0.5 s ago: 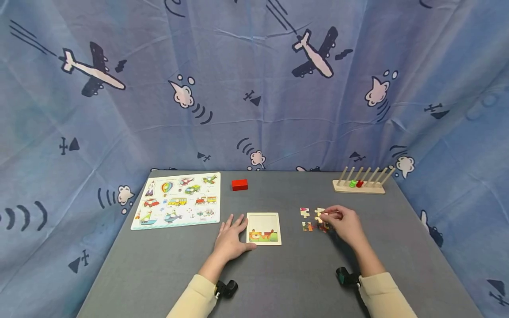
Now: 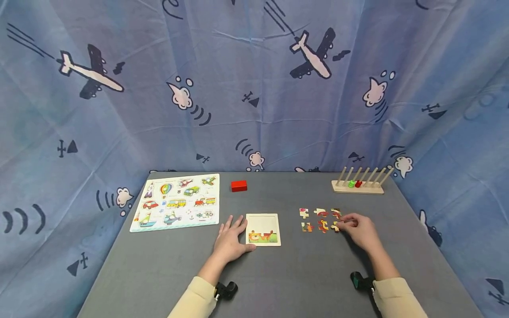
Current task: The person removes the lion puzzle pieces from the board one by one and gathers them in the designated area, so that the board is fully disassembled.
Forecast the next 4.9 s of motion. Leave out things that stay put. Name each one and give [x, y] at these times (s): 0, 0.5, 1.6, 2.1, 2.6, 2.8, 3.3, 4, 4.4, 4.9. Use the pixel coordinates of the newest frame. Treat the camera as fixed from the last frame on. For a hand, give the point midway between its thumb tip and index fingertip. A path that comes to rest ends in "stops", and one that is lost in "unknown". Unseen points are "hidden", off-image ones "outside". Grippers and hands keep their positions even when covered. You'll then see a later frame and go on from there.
orange and green corner jigsaw piece: [254, 237] [254, 237] [254, 237] [254, 237] [254, 237] [254, 237] [253, 237] [253, 236] [256, 232] [280, 229]
right hand: [346, 222] [348, 222] [303, 215] [282, 221] [267, 229] [264, 232] [263, 235] [263, 233] [265, 227] [290, 224]

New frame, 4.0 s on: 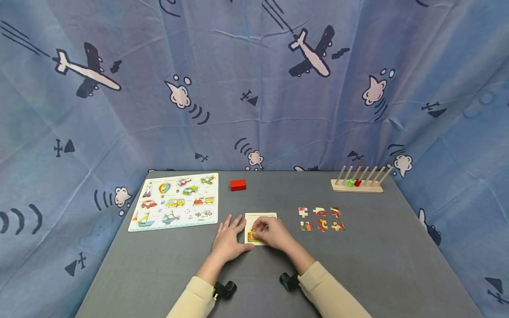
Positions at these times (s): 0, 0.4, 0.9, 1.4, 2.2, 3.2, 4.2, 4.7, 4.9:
orange and green corner jigsaw piece: [252, 236] [255, 232] [279, 228] [300, 233] [308, 239] stops
right hand: [262, 233] [264, 226] [289, 223] [309, 228] [316, 235] [299, 223] [268, 232] stops

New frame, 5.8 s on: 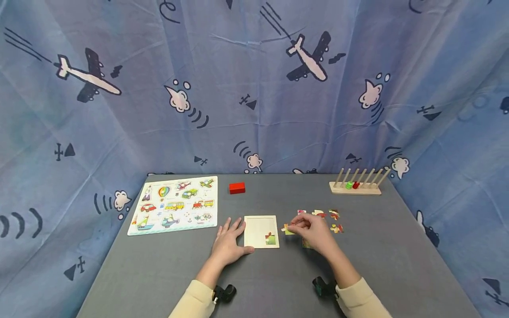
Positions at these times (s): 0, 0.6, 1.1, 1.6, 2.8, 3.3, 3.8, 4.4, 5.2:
green and orange edge jigsaw piece: [288, 230] [317, 239] [322, 242] stops
green and red corner jigsaw piece: [270, 239] [270, 239] [270, 239] [270, 239] [270, 239] [271, 238] [269, 237] [278, 231] [312, 232]
right hand: [298, 226] [326, 234] [331, 238] [328, 226] [279, 236] [278, 237] [277, 236] [287, 227] [320, 225]

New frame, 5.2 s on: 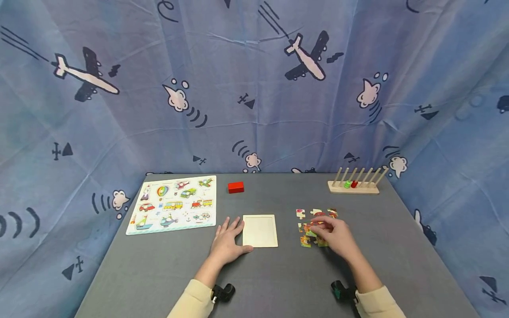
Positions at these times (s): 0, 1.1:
green and red corner jigsaw piece: [310, 231] [341, 242]
right hand: [319, 224] [346, 236]

